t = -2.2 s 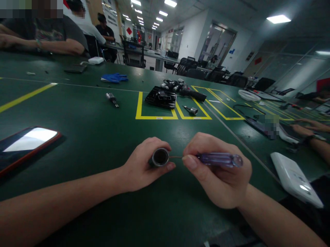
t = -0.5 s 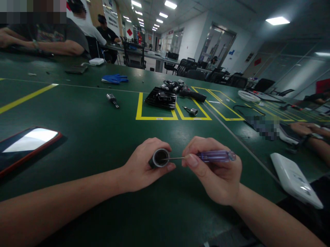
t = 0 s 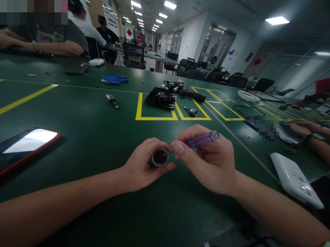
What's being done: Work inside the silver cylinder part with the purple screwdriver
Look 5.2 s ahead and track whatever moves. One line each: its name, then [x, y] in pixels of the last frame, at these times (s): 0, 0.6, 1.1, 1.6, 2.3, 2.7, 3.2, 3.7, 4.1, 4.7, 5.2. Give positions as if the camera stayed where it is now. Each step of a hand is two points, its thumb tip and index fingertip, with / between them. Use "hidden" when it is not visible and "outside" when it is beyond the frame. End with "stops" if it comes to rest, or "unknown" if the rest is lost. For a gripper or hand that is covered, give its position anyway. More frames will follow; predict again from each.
purple screwdriver: [195, 142] [193, 141] [176, 141] [187, 152] [194, 197] [209, 178] [212, 149] [206, 150] [204, 151] [198, 145] [200, 155]
left hand: [172, 165]/[170, 154] [171, 166]/[173, 152] [169, 165]/[170, 161] [167, 165]/[166, 150] [167, 165]/[166, 154] [170, 165]/[166, 154] [171, 166]/[167, 155] [172, 166]/[168, 155] [173, 167]/[168, 156] [173, 167]/[169, 157] [174, 170]/[171, 157]
right hand: [175, 150]/[179, 152] [169, 148]/[176, 155] [153, 151]/[166, 158] [166, 163]/[166, 166] [167, 186]/[168, 191] [183, 179]/[179, 184] [191, 155]/[191, 158] [187, 155]/[186, 156] [186, 157]/[185, 156] [178, 155]/[180, 153] [182, 166]/[183, 151]

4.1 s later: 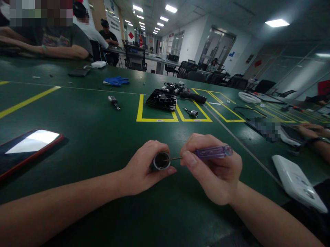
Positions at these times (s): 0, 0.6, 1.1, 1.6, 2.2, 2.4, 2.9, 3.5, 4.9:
purple screwdriver: [205, 154] [198, 147] [201, 157] [203, 162] [204, 163] [198, 147] [206, 163] [198, 156] [192, 138]
right hand: [186, 160]/[186, 158] [179, 157]/[181, 156] [183, 168]/[184, 154] [187, 171]/[187, 157] [184, 171]/[183, 162] [178, 158]/[180, 154] [184, 170]/[184, 168] [179, 165]/[179, 164] [171, 149]/[178, 150]

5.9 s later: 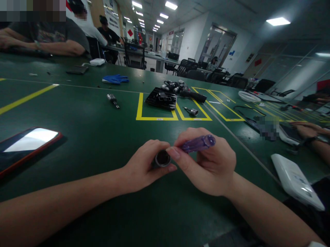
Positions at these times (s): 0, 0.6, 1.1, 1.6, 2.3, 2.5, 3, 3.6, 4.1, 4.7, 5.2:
purple screwdriver: [193, 145] [195, 151] [197, 147] [195, 137] [202, 139] [202, 139] [191, 135] [198, 140] [201, 149] [196, 181] [208, 209]
left hand: [172, 169]/[174, 152] [172, 167]/[171, 155] [173, 167]/[171, 155] [174, 168]/[170, 156] [175, 167]/[170, 156] [174, 167]/[170, 157] [175, 167]/[169, 158] [174, 167]/[169, 156] [173, 168]/[172, 154] [170, 165]/[170, 157] [172, 166]/[169, 158]
right hand: [171, 156]/[176, 156] [172, 161]/[174, 158] [174, 157]/[177, 153] [181, 137]/[186, 140] [186, 141]/[188, 144] [185, 141]/[189, 145] [184, 132]/[186, 136] [183, 143]/[186, 144] [178, 156]/[181, 154] [170, 174]/[173, 179] [176, 191]/[177, 198]

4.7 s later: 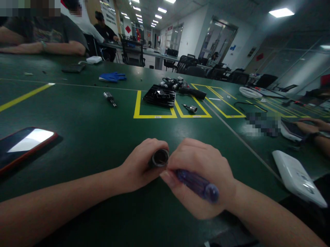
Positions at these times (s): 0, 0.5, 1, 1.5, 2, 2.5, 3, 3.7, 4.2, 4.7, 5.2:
purple screwdriver: [192, 182] [203, 212] [210, 164] [209, 165] [206, 171] [203, 159] [202, 155] [182, 134] [190, 148] [182, 137] [197, 171]
left hand: [167, 164]/[168, 156] [169, 165]/[167, 157] [170, 166]/[167, 155] [171, 165]/[167, 155] [171, 166]/[167, 157] [171, 165]/[167, 155] [170, 166]/[167, 155] [169, 167]/[167, 151] [169, 165]/[166, 150] [168, 172]/[169, 147] [167, 172]/[165, 153]
right hand: [165, 175]/[168, 181] [170, 193]/[172, 201] [185, 166]/[185, 165] [184, 166]/[184, 166] [181, 175]/[181, 176] [183, 164]/[179, 162] [180, 160]/[180, 158] [158, 149]/[160, 145] [168, 158]/[164, 156] [162, 154]/[162, 153] [168, 175]/[166, 176]

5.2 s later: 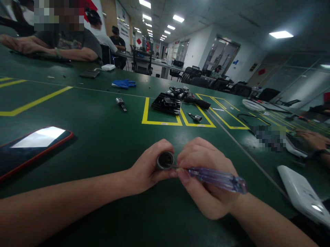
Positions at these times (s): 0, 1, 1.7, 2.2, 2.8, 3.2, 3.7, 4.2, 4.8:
purple screwdriver: [209, 176] [211, 157] [198, 142] [207, 157] [181, 138] [184, 135] [181, 134] [194, 133] [194, 141]
left hand: [178, 176]/[175, 158] [177, 171]/[174, 160] [178, 174]/[174, 162] [177, 170]/[174, 159] [178, 171]/[176, 158] [179, 173]/[176, 156] [180, 177]/[177, 155] [181, 183]/[178, 158] [181, 180]/[177, 159]
right hand: [182, 178]/[182, 179] [189, 164]/[185, 165] [187, 145]/[189, 144] [187, 163]/[184, 162] [169, 151]/[172, 155] [170, 147]/[172, 154] [168, 149]/[171, 154] [173, 150]/[178, 156] [176, 156]/[179, 160]

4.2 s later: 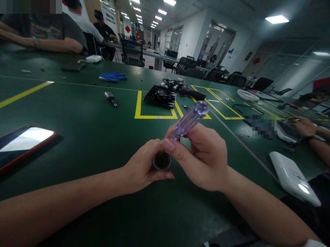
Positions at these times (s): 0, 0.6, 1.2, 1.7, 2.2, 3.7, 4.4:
purple screwdriver: [186, 125] [186, 134] [186, 134] [182, 130] [187, 134] [197, 138] [190, 139]
left hand: [175, 177]/[172, 152] [176, 175]/[172, 153] [175, 174]/[170, 156] [175, 173]/[170, 154] [177, 173]/[170, 156] [174, 171]/[173, 149] [175, 171]/[171, 151]
right hand: [163, 145]/[169, 151] [167, 151]/[171, 155] [166, 148]/[170, 156] [161, 149]/[166, 151] [163, 151]/[168, 154] [172, 149]/[176, 155] [168, 154]/[172, 158]

